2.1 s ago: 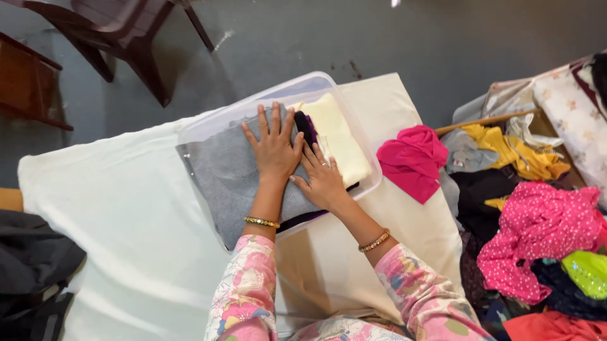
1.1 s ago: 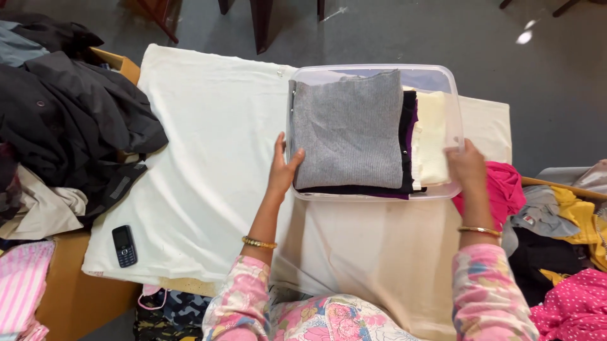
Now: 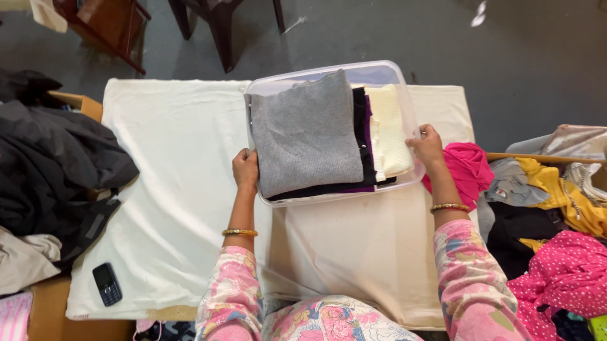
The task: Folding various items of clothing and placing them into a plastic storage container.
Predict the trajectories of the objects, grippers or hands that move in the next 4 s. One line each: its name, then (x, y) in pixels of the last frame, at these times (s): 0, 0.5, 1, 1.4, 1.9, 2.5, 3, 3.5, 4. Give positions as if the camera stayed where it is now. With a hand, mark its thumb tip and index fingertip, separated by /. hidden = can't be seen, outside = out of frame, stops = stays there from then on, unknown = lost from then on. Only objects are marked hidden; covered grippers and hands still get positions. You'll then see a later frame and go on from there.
clear plastic container of folded clothes: (332, 133) (327, 181) (328, 184) (324, 181) (232, 272) outside outside outside outside
left hand: (255, 148)/(253, 164) (242, 177)/(243, 189) (256, 157)/(240, 177) (255, 158)/(245, 178) (138, 299)/(144, 293) outside outside outside outside
right hand: (407, 140)/(413, 133) (403, 197)/(409, 196) (405, 182)/(411, 183) (402, 183)/(403, 181) (305, 227)/(308, 222) outside outside outside outside

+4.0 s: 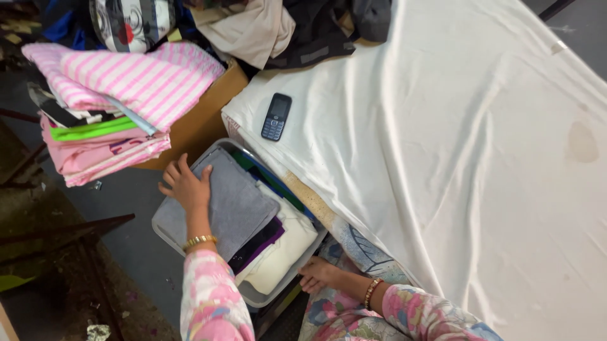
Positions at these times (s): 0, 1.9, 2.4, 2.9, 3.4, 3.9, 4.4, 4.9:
clear plastic container of folded clothes: (241, 224) (303, 206) stops
left hand: (210, 166)/(184, 156) (220, 120)/(209, 121) unknown
right hand: (298, 269)/(301, 271) (398, 322)/(403, 309) (472, 328)/(492, 329) outside outside outside outside outside

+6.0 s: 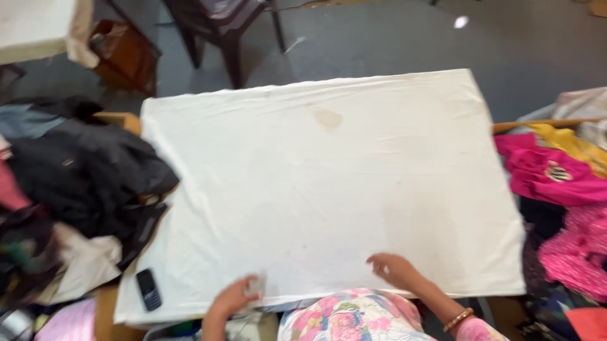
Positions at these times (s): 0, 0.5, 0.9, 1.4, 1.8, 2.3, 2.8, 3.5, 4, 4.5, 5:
dusty rose T-shirt: (9, 188) (9, 188) (9, 188) (9, 188) (5, 151) (137, 161) (308, 197) (338, 202) (343, 215) (345, 236) (335, 156)
black floral garment: (27, 258) (27, 258) (27, 258) (27, 258) (27, 258) (36, 188) (119, 191) stops
left hand: (260, 297)/(257, 280) (77, 220)/(61, 211) (47, 190)/outside outside (39, 166)/(9, 175) (176, 167)/(172, 154) (316, 226)/(310, 200) (287, 195)/(286, 196) (249, 223)/(254, 212) (237, 206)/(235, 209) (265, 190)/(257, 180)
right hand: (380, 277)/(374, 271) (380, 252)/(376, 228) (374, 266)/(375, 245) (370, 267)/(371, 246) (375, 269)/(375, 247) (364, 259)/(364, 238) (391, 204)/(387, 202) (383, 215)/(388, 195) (428, 230)/(427, 222) (487, 218)/(480, 214) (409, 198)/(420, 175)

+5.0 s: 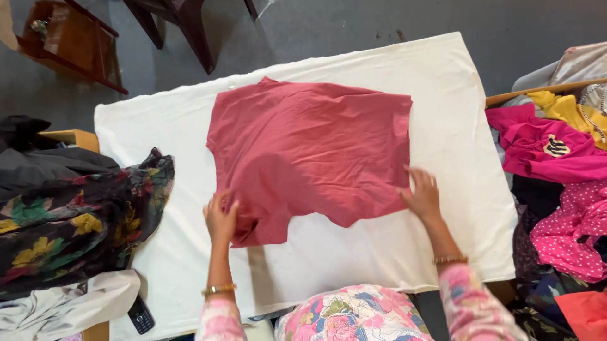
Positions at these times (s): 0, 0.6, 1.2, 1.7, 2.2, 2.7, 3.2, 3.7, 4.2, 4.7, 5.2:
dusty rose T-shirt: (308, 156) (308, 157) (317, 187) (320, 187) (319, 172) (319, 168) (319, 142) (317, 181) (322, 194) (315, 186) (309, 185)
left hand: (238, 203)/(228, 193) (212, 219)/(213, 217) (245, 267)/(242, 269) (254, 290)/(249, 292) (228, 209)/(231, 212) (230, 226)/(212, 227) (198, 171)/(187, 168) (219, 240)/(216, 232) (233, 267)/(227, 259) (314, 255)/(311, 234) (317, 243)/(313, 222)
right hand: (395, 190)/(405, 165) (410, 190)/(414, 186) (426, 221)/(441, 212) (430, 240)/(443, 230) (431, 195)/(433, 186) (419, 210)/(435, 201) (450, 131)/(465, 123) (442, 200)/(445, 193) (438, 228)/(442, 222) (360, 225)/(362, 204) (408, 203)/(399, 189)

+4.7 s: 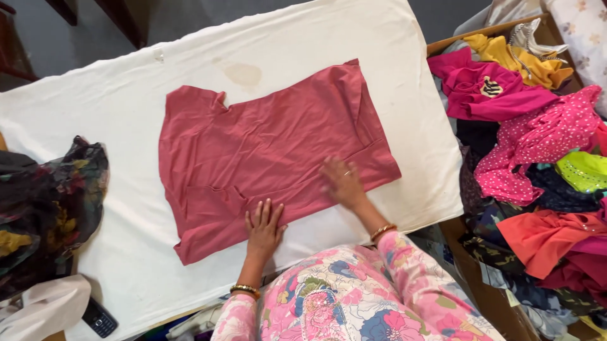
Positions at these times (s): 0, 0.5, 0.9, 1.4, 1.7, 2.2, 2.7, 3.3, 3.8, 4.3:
left hand: (283, 224)/(277, 204) (284, 212)/(278, 192) (250, 209)/(239, 194) (267, 205)/(263, 184) (292, 209)/(294, 182) (293, 211)/(291, 189) (291, 211)/(289, 189) (261, 226)/(249, 207) (215, 224)/(194, 212) (218, 202)/(199, 189)
right hand: (325, 187)/(324, 167) (368, 159)/(357, 147) (382, 159)/(383, 150) (382, 162)/(378, 142) (381, 177)/(380, 151) (385, 146)/(387, 141) (371, 119)/(379, 116) (375, 164)/(381, 148) (382, 164)/(387, 155) (385, 166)/(391, 158)

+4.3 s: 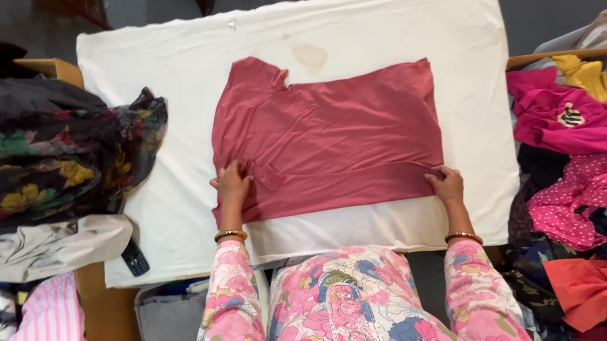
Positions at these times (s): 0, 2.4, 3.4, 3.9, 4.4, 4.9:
dusty rose T-shirt: (325, 142) (332, 150) (317, 145) (315, 153) (319, 157) (332, 158)
left hand: (252, 175)/(237, 159) (271, 327)/(274, 325) (226, 220)/(209, 216) (306, 212)/(302, 191) (280, 149)/(271, 130) (244, 118)/(219, 99)
right hand: (426, 175)/(433, 168) (431, 315)/(425, 307) (434, 189)/(446, 178) (398, 155)/(400, 149) (423, 83)/(432, 87) (427, 71)/(438, 54)

